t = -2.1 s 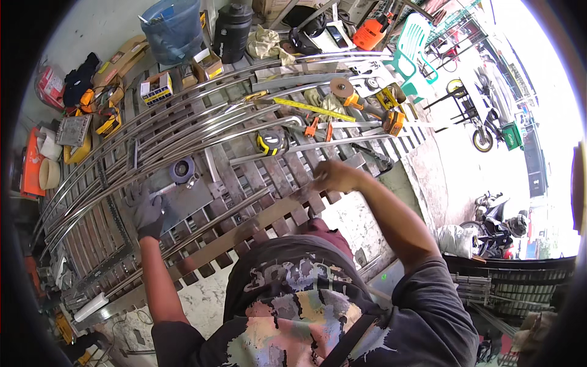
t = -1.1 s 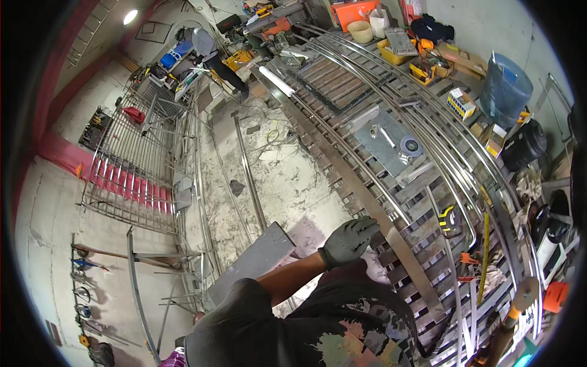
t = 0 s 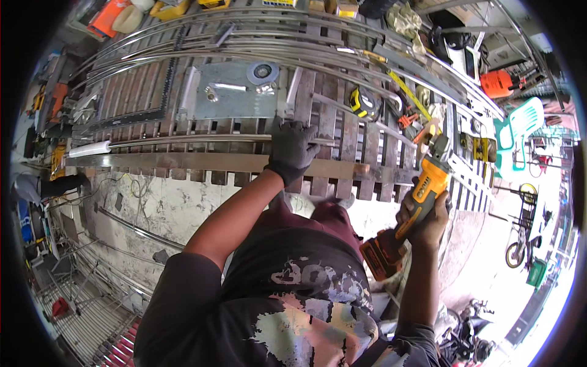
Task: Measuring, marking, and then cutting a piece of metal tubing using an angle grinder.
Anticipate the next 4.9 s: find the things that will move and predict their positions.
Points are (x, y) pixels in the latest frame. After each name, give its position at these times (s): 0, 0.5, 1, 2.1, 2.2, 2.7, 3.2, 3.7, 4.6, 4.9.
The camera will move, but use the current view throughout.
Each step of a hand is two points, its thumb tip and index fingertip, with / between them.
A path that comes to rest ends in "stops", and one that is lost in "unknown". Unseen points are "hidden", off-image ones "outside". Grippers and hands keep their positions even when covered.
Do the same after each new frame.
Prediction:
orange cordless angle grinder: (419, 204) (394, 196) (375, 181) (355, 191) (349, 199) (351, 204) (351, 202) (354, 191) (349, 184) (348, 184)
long steel tube with white-wrapped end: (202, 139) (207, 133) (218, 134) (230, 134) (207, 138) (192, 139) (204, 141) (235, 138) (230, 130) (229, 131)
left hand: (317, 146)/(314, 129) (313, 138)/(308, 131) (320, 144)/(308, 137) (318, 146)/(311, 133) (315, 148)/(308, 139) (321, 144)/(318, 136) (321, 148)/(315, 143) (321, 146)/(316, 140) (317, 138)/(313, 125) (320, 141)/(312, 130)
right hand: (451, 190)/(418, 177) (425, 177)/(387, 175) (387, 180)/(367, 183) (352, 194)/(346, 196) (352, 196)/(343, 201) (367, 191)/(356, 198) (360, 201)/(356, 199) (359, 194)/(348, 197) (350, 187)/(344, 183) (353, 188)/(346, 188)

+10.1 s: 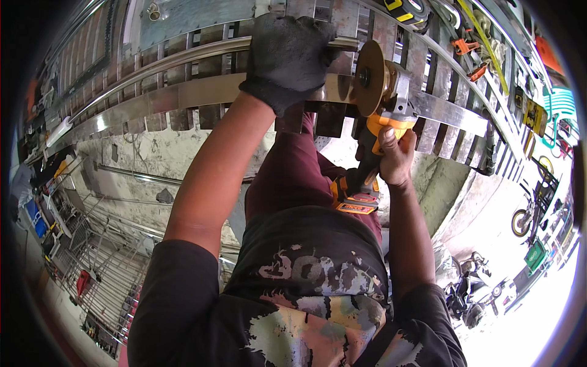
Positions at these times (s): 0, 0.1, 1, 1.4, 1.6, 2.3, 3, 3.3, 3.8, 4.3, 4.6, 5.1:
right hand: (383, 127)/(373, 124) (384, 126)/(372, 122) (383, 123)/(369, 119) (382, 122)/(369, 118) (382, 122)/(369, 118) (380, 126)/(365, 119) (386, 124)/(379, 113) (379, 126)/(373, 118) (387, 129)/(374, 120) (385, 123)/(372, 118) stops

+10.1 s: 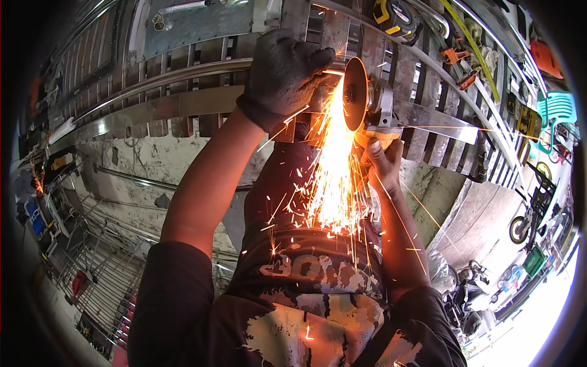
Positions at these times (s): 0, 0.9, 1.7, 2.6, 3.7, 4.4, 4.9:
right hand: (371, 141)/(366, 124) (376, 137)/(362, 128) (373, 145)/(362, 133) (372, 144)/(362, 129) (372, 142)/(362, 131) (373, 153)/(365, 129) (371, 154)/(363, 135)

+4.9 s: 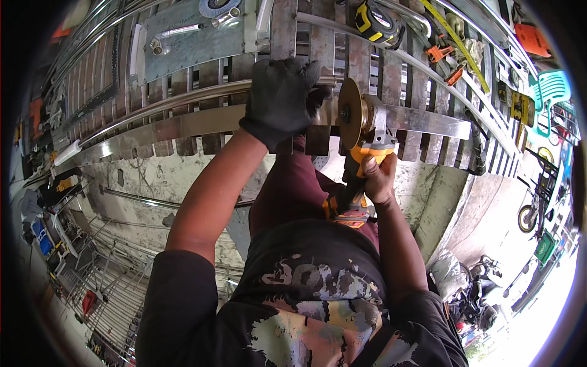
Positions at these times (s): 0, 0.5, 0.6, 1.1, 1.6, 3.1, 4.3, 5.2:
orange cordless angle grinder: (365, 161) (362, 162) (361, 162) (359, 162) (359, 161) (371, 161) (454, 209) (387, 125)
long steel tube with white-wrapped end: (186, 96) (186, 101) (187, 101) (187, 100) (186, 102) (186, 102) (149, 110) (122, 99)
left hand: (317, 89)/(317, 71) (323, 94)/(319, 85) (324, 96)/(318, 85) (324, 94)/(319, 79) (324, 97)/(322, 80) (320, 98)/(326, 79) (319, 79)/(314, 64) (319, 65)/(317, 56)
right hand: (367, 157)/(360, 141) (363, 157)/(355, 143) (362, 158)/(354, 142) (361, 159)/(355, 142) (360, 156)/(354, 137) (374, 156)/(365, 142) (469, 194)/(452, 186) (366, 128)/(388, 110)

